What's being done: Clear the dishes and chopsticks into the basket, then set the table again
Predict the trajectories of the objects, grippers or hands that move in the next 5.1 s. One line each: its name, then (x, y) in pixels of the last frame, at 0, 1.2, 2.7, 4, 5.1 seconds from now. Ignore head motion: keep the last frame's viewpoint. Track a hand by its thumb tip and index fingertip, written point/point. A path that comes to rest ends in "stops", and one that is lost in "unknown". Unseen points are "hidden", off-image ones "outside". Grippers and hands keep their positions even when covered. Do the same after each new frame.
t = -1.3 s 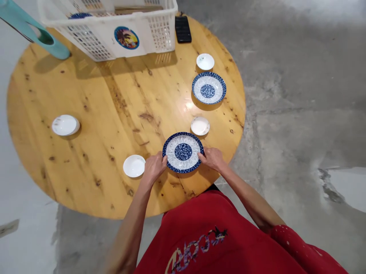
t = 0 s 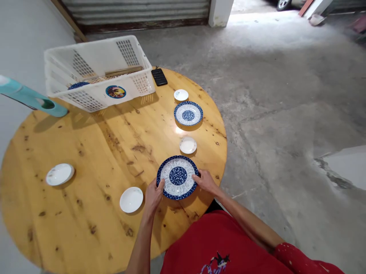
blue and white patterned plate: (178, 177) (269, 180) (203, 108) (188, 112) (188, 111)
left hand: (165, 179)/(165, 183) (257, 177)/(251, 180) (195, 116)/(198, 120) (183, 119)/(183, 124) (184, 113)/(183, 118)
right hand: (194, 175)/(198, 179) (288, 183)/(290, 190) (212, 101)/(216, 103) (192, 102)/(195, 102) (191, 102)/(190, 105)

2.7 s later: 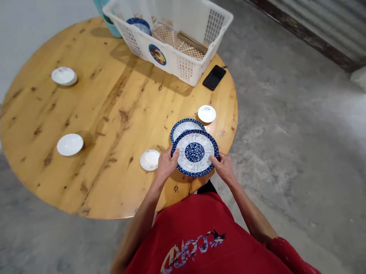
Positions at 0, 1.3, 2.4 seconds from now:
blue and white patterned plate: (195, 153) (188, 136) (188, 135)
left hand: (178, 150)/(176, 157) (174, 138)/(170, 140) (178, 134)/(178, 136)
right hand: (211, 157)/(214, 162) (202, 132)/(208, 135) (200, 132)/(199, 132)

